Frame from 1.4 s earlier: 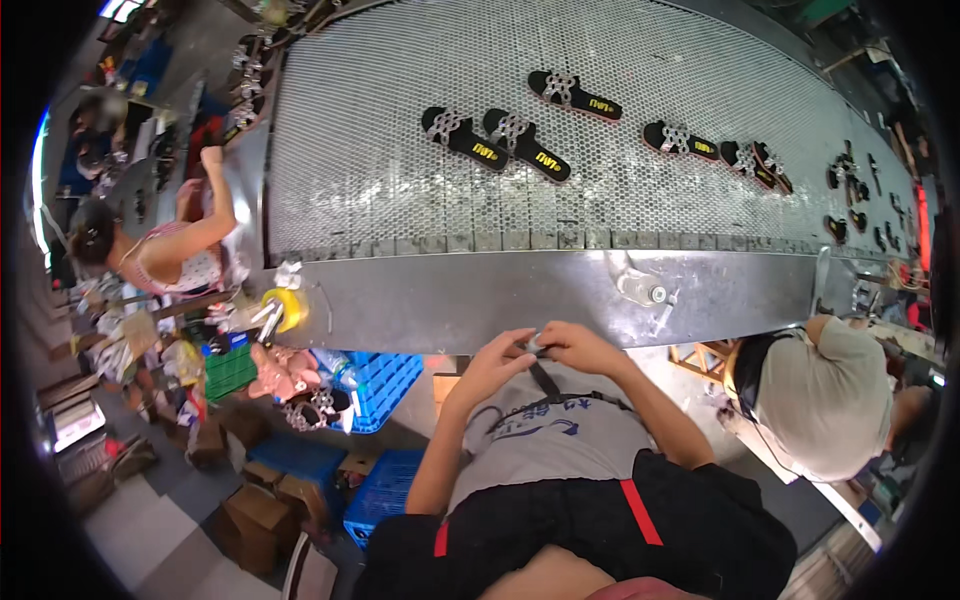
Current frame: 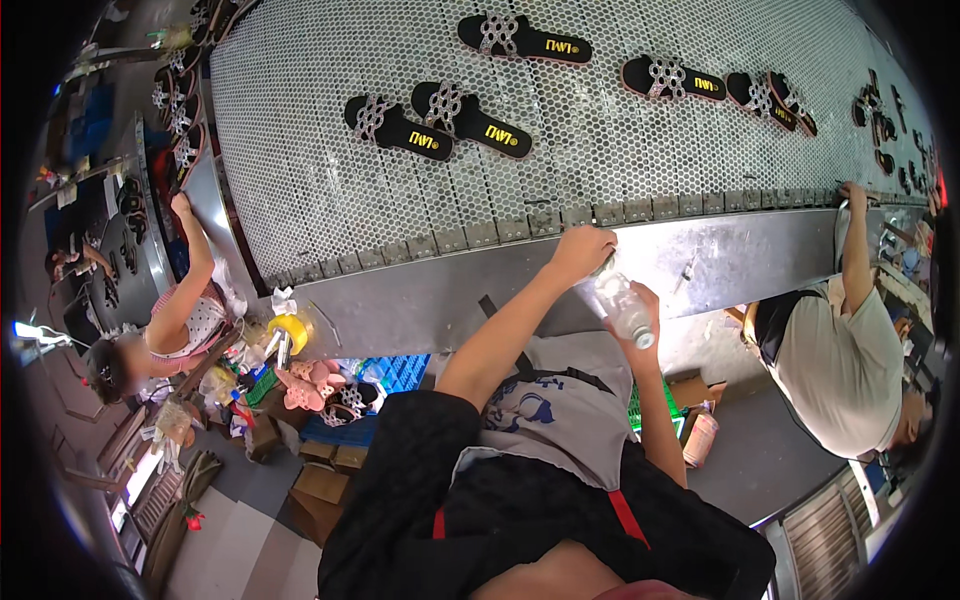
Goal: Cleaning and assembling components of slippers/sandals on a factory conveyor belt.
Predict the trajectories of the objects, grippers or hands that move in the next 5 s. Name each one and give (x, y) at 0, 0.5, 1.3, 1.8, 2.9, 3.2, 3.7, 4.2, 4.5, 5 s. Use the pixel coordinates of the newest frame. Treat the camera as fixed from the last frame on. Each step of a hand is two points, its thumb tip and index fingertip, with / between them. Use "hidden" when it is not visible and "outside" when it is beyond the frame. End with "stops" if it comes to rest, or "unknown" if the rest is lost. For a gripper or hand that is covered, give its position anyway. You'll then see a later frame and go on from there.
black rhinestone slide sandal: (471, 120) (471, 120) (491, 192) (497, 414) (478, 444) (479, 451) (481, 449) (476, 433) (469, 436) (475, 429)
small grey lump: (609, 256) (601, 243) (632, 281) stops
left hand: (612, 247)/(612, 245) (584, 227)/(591, 220) (437, 199)/(421, 156) (433, 433)/(412, 378) (429, 394)/(401, 314) (413, 389)/(398, 330) (446, 423)/(420, 315) (454, 416)/(420, 305) (450, 415)/(417, 304) (467, 421)/(423, 306)
right hand: (609, 319)/(636, 286) (602, 308)/(609, 272) (655, 308)/(665, 279) (505, 445)/(508, 360) (514, 456)/(499, 376) (518, 461)/(497, 387) (524, 455)/(517, 379) (528, 436)/(518, 371) (530, 429)/(515, 374) (526, 423)/(516, 361)

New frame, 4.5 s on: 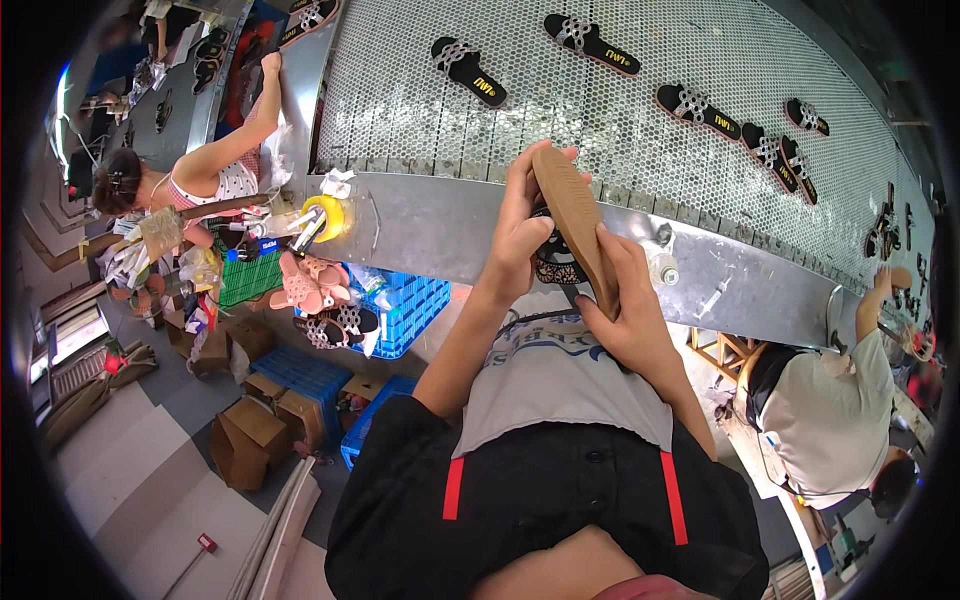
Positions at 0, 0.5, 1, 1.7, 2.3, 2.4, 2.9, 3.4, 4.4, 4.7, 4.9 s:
black rhinestone slide sandal: (574, 232) (572, 242) (470, 228) (491, 222) stops
black rhinestone slide sandal: (468, 70) (468, 70) (468, 70) (465, 78) (623, 199) (624, 226) (634, 262) (625, 259) (464, 230) (530, 235) (544, 219)
black rhinestone slide sandal: (698, 111) (698, 111) (698, 111) (698, 111) (698, 111) (698, 111) (698, 111) (698, 111) (698, 111) (698, 111) (675, 87)
left hand: (553, 222)/(549, 140) (559, 242)/(547, 149) (485, 219)/(472, 166) (492, 99)/(468, 99) (589, 198)/(562, 138) (615, 197)/(590, 137) (631, 243)/(611, 166) (625, 250)/(600, 167) (487, 215)/(441, 169) (548, 228)/(527, 188) (549, 236)/(542, 205)
right hand: (586, 304)/(600, 227) (579, 304)/(592, 233) (553, 297)/(550, 278) (633, 229)/(624, 221) (607, 261)/(634, 198) (606, 284)/(633, 210) (614, 324)/(643, 244) (608, 316)/(635, 237) (566, 301)/(561, 263) (608, 193)/(609, 179) (649, 109)/(662, 104)

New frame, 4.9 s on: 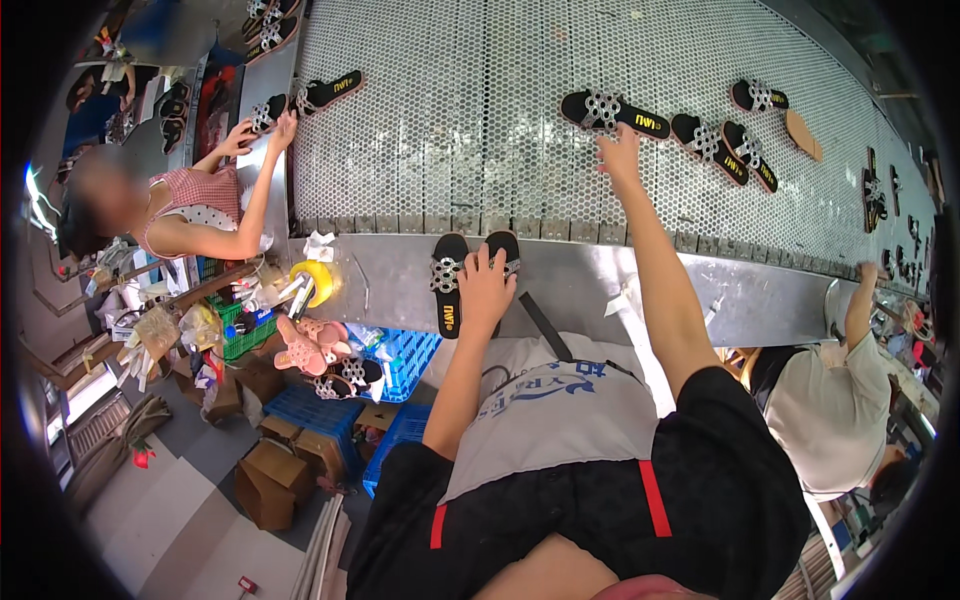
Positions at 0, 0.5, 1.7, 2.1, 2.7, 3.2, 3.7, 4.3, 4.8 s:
black rhinestone slide sandal: (502, 267) hidden (524, 299) stops
black rhinestone slide sandal: (615, 115) (569, 197) (610, 451) (585, 450) (564, 501) (559, 519) (558, 500) (554, 308) (572, 299)
black rhinestone slide sandal: (710, 148) (710, 148) (710, 148) (710, 148) (710, 148) (710, 148) (710, 148) (710, 148) (681, 139)
left hand: (511, 280)/(500, 252) (523, 244)/(493, 206) (569, 362)/(566, 329) (542, 329)/(537, 307) (548, 383)/(516, 294) (555, 436)/(526, 358) (554, 406)/(525, 336) (568, 265)/(566, 245) (578, 274)/(576, 253)
right hand: (596, 138)/(610, 128) (574, 247)/(584, 246) (586, 421)/(610, 414) (639, 395)/(649, 381) (616, 436)/(625, 413) (602, 471)/(617, 446) (591, 474)/(604, 438) (580, 330)/(585, 312) (663, 123)/(663, 129)

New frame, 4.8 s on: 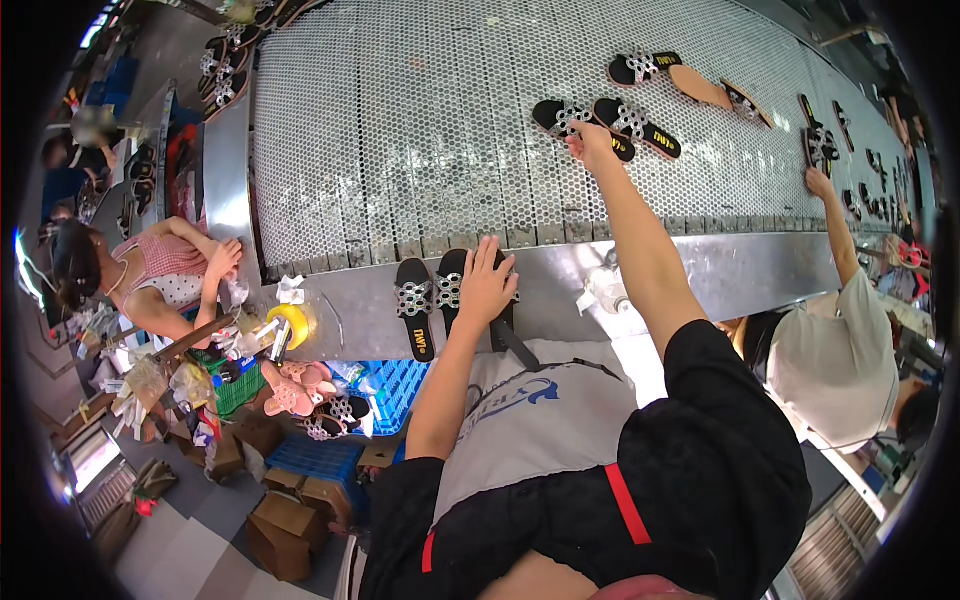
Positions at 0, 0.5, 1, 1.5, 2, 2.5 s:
black rhinestone slide sandal: (582, 129) (531, 128) (391, 537) (496, 577) (497, 587) (464, 546)
left hand: (513, 276)/(508, 258) (503, 273)/(499, 259) (433, 311)/(374, 267) (483, 369)/(428, 282) (447, 395)/(436, 281) (502, 345)/(460, 255)
right hand: (566, 120)/(569, 125) (526, 116)/(531, 126) (499, 393)/(490, 375) (536, 430)/(515, 362) (558, 418)/(534, 373) (560, 356)/(526, 349)

